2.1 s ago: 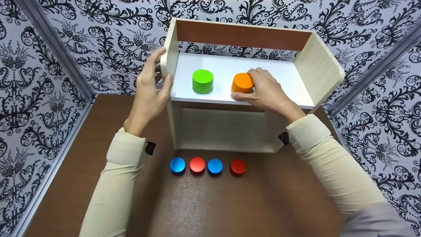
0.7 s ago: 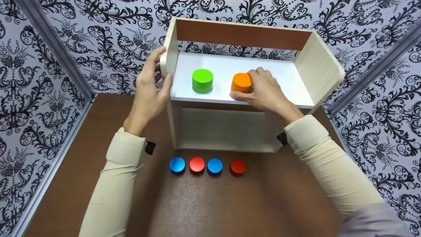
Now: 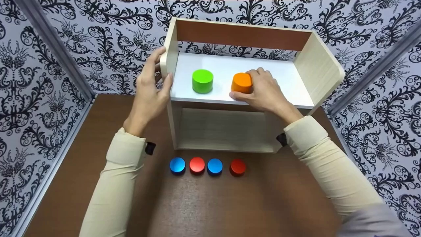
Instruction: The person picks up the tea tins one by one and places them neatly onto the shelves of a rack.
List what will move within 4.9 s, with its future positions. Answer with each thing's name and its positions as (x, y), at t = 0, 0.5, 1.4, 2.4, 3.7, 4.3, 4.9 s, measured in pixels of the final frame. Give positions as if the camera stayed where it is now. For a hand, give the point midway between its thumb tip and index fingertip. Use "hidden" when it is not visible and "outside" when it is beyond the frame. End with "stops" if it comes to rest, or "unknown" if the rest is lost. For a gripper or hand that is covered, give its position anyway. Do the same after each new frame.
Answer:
right hand: (239, 88) (242, 85) (256, 93) (262, 119) (251, 150) (247, 161) (244, 167)

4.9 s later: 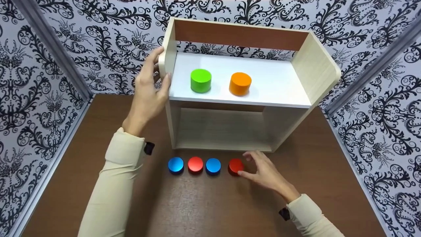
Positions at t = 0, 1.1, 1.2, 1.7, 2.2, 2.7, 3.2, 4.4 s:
dark red tea tin: (236, 166) (236, 166) (236, 166) (236, 166) (236, 166) (237, 167) (239, 166) (251, 151)
right hand: (242, 167) (238, 169) (238, 169) (235, 169) (233, 168) (234, 170) (236, 169) (248, 156)

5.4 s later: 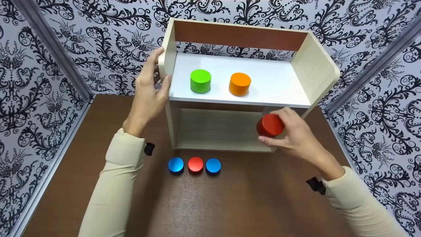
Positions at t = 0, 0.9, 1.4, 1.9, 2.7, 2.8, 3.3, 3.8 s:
dark red tea tin: (270, 126) (281, 93) (280, 89) (279, 87) stops
right hand: (265, 130) (277, 98) (276, 92) (276, 91) (275, 92) (275, 93) (274, 92) (278, 86)

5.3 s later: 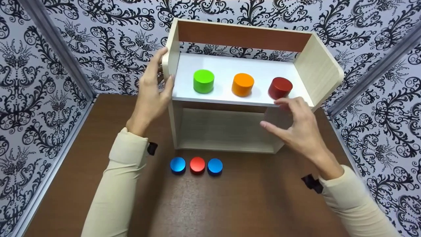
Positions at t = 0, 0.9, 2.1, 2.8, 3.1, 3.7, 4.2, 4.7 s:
right hand: (270, 116) (251, 141) (232, 165) (224, 173) (224, 173) (224, 172) (222, 172) (220, 171)

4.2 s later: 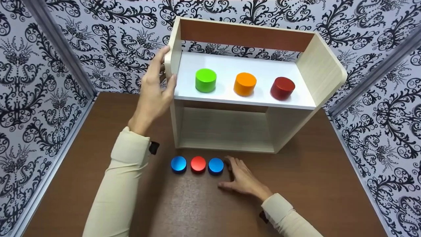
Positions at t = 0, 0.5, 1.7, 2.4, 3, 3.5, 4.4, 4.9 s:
blue tea tin: (216, 166) (216, 166) (216, 166) (216, 166) (218, 160) (212, 144) (206, 137) (206, 137)
right hand: (223, 172) (221, 170) (214, 169) (215, 169) (216, 163) (210, 147) (205, 140) (206, 141)

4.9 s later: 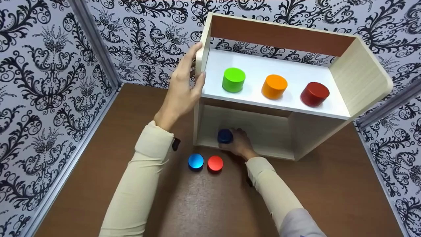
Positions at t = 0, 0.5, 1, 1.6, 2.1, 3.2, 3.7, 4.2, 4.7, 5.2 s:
right hand: (224, 141) (224, 140) (224, 141) (229, 142) (237, 142) (227, 167) (220, 169) (216, 167) (212, 167) (212, 167)

